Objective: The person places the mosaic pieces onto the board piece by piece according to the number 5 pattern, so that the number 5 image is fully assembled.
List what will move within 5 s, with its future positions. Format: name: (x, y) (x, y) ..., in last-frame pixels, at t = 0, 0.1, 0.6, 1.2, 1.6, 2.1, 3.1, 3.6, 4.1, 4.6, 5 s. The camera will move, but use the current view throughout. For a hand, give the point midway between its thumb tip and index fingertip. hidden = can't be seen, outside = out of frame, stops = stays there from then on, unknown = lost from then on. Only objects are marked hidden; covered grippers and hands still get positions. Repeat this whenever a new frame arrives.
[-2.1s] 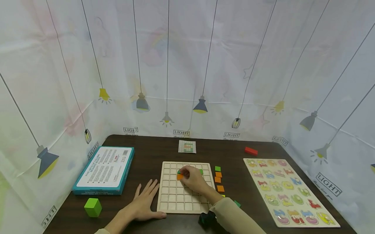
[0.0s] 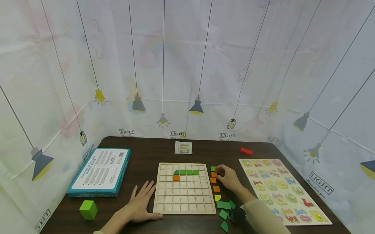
orange square tile: (214, 175) (214, 174) (213, 171) (201, 174) (190, 177) (180, 181) (176, 183) stops
right hand: (221, 171) (221, 171) (220, 168) (207, 170) (198, 173) (188, 177) (185, 179) (202, 170) (218, 171) (219, 176) (219, 176)

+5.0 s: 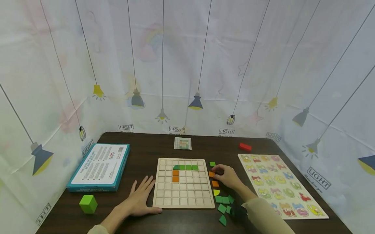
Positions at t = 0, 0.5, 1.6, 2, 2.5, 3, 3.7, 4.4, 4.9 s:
orange square tile: (212, 174) (210, 170) (185, 178) stops
orange square tile: (215, 184) (215, 184) (215, 184) (215, 184) (215, 184) (215, 184) (215, 184) (214, 182) (211, 176)
right hand: (218, 171) (217, 167) (193, 173) (191, 175) (192, 174) (206, 169) (219, 174) (221, 179) (218, 173)

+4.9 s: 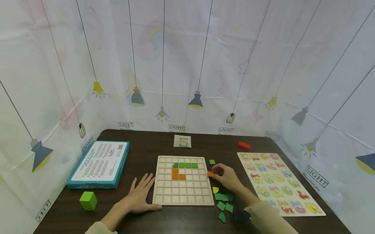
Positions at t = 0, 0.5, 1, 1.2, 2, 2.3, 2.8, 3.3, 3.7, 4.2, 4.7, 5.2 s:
orange square tile: (210, 174) (195, 173) (190, 176) stops
yellow quarter-circle tile: (216, 190) (216, 190) (216, 190) (216, 190) (216, 190) (216, 190) (216, 190) (216, 191) (215, 191) (215, 186) (215, 180) (214, 177)
right hand: (217, 171) (202, 169) (197, 173) (197, 173) (202, 168) (209, 169) (215, 176) (219, 181) (218, 182) (217, 178) (220, 178) (218, 174)

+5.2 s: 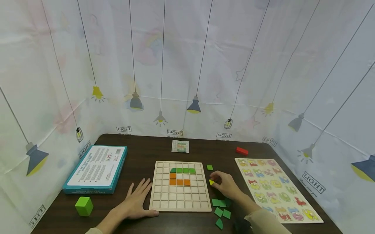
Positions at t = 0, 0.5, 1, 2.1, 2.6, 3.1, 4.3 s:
yellow quarter-circle tile: (212, 182) (196, 181) (193, 182) stops
dark green square tile: (222, 203) (222, 203) (222, 203) (222, 203) (222, 203) (222, 203) (211, 189)
right hand: (216, 179) (202, 177) (199, 178) (216, 173) (224, 186) (226, 197) (217, 184)

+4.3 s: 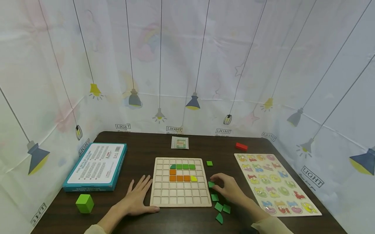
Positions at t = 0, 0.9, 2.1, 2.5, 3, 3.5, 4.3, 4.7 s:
dark green square tile: (211, 185) (195, 185) stops
dark green square tile: (214, 198) (214, 198) (214, 198) (214, 198) (215, 197) (215, 184) (199, 188) (196, 191)
right hand: (217, 180) (201, 181) (217, 178) (221, 186) (220, 193) (221, 181) (205, 185) (202, 187)

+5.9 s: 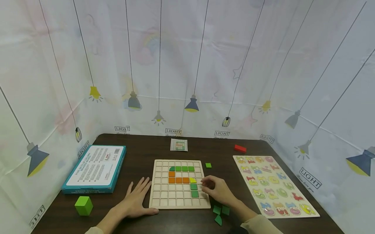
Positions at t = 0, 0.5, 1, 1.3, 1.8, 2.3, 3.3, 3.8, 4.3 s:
dark green quarter-circle tile: (226, 200) (226, 200) (226, 199) (225, 199) (226, 197) (225, 197) (198, 196) (196, 201) (195, 201)
right hand: (208, 183) (224, 183) (229, 192) (228, 195) (230, 193) (229, 192) (204, 192) (201, 196) (201, 196)

